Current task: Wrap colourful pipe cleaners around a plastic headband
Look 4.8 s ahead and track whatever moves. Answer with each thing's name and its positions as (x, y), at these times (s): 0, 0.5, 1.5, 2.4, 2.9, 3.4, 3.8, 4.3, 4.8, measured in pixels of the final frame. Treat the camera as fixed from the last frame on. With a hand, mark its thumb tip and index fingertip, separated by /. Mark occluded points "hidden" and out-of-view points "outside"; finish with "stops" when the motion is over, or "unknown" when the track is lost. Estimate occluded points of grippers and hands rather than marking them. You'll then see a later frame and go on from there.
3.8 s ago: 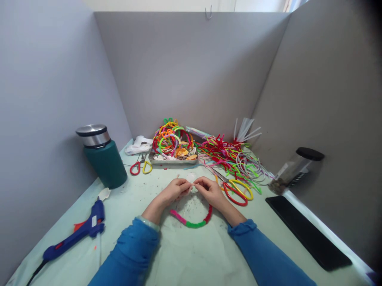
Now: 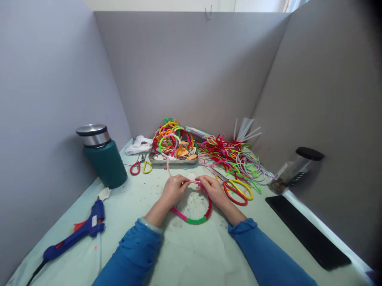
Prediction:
left hand: (190, 182)/(192, 182) (191, 182)/(190, 185) (189, 187)/(190, 187) (192, 183)/(191, 188) (192, 180)/(190, 189) (187, 175)/(189, 185) (191, 179)/(190, 180) (190, 183)/(193, 181) (190, 182)/(192, 183)

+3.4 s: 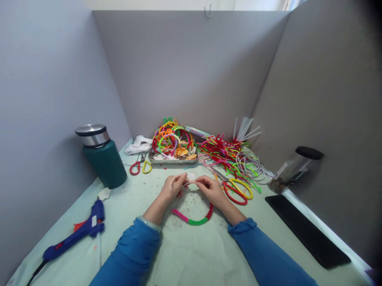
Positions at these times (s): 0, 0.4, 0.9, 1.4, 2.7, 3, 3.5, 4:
left hand: (186, 174)/(189, 185) (190, 178)/(190, 180) (189, 182)/(192, 181) (190, 181)/(192, 183) (191, 187)/(192, 178) (189, 186)/(192, 184) (191, 183)/(192, 185) (193, 181)/(190, 189)

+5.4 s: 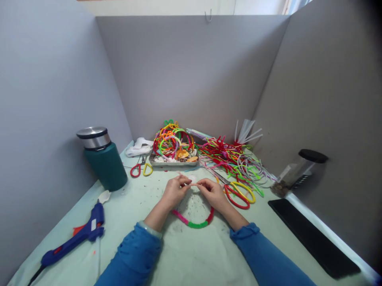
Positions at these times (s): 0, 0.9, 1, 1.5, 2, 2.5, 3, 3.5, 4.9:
left hand: (190, 186)/(193, 183) (192, 184)/(193, 185) (192, 184)/(192, 185) (192, 185)/(191, 186) (194, 185)/(191, 190) (194, 185)/(192, 192) (194, 185)/(190, 195) (191, 191)/(191, 191) (189, 188)/(190, 188)

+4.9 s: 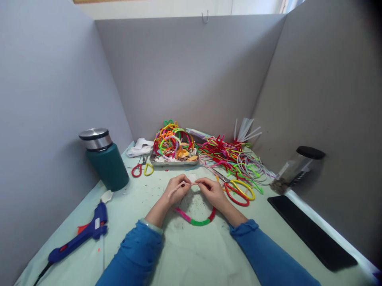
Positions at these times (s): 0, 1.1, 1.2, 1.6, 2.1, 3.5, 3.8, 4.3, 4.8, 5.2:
pink, green and red wrapped headband: (199, 223) (200, 226) (200, 225) (198, 220) (198, 222) (198, 204) (199, 189) (199, 188) (199, 188) (196, 186)
bunch of colourful decorated headbands: (173, 141) (173, 141) (173, 141) (173, 141) (173, 141) (167, 139) (166, 139) (164, 133) (168, 138) (166, 139)
right hand: (201, 184)/(195, 183) (200, 186)/(195, 185) (201, 185)/(196, 184) (202, 183)/(198, 181) (201, 184)/(196, 183) (177, 140)/(178, 138) (167, 138)/(168, 133) (170, 125)/(169, 125) (178, 136)/(175, 136) (171, 136)/(168, 132)

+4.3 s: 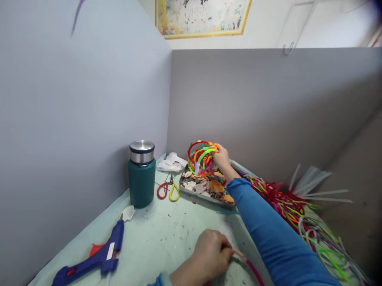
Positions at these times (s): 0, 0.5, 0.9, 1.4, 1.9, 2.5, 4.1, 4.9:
pink, green and red wrapped headband: (246, 264) (245, 262) (240, 255) hidden hidden outside stops
bunch of colourful decorated headbands: (204, 159) (205, 164) (203, 164) (200, 165) (200, 168) (203, 170) (213, 200) (213, 201)
left hand: (231, 250)/(233, 251) (230, 251)/(232, 250) (233, 251)/(234, 251) (232, 254)/(234, 249) (233, 252)/(235, 248) (227, 231)/(228, 225) (204, 205)/(201, 206) (209, 206)/(206, 197)
right hand: (212, 151)/(210, 150) (216, 163)/(211, 162) (208, 161)/(205, 156) (198, 155)/(193, 150) (198, 157)/(195, 154) (204, 159)/(202, 153) (229, 188)/(227, 184) (221, 201)/(219, 199)

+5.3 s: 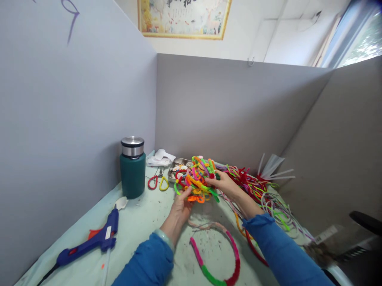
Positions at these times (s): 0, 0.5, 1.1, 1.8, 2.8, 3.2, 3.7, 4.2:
right hand: (206, 179)/(204, 174) (196, 184)/(196, 178) (199, 185)/(198, 175) (197, 182)/(195, 176) (195, 189)/(197, 177) (199, 188)/(200, 178) (196, 183)/(196, 172) (197, 203)/(197, 168)

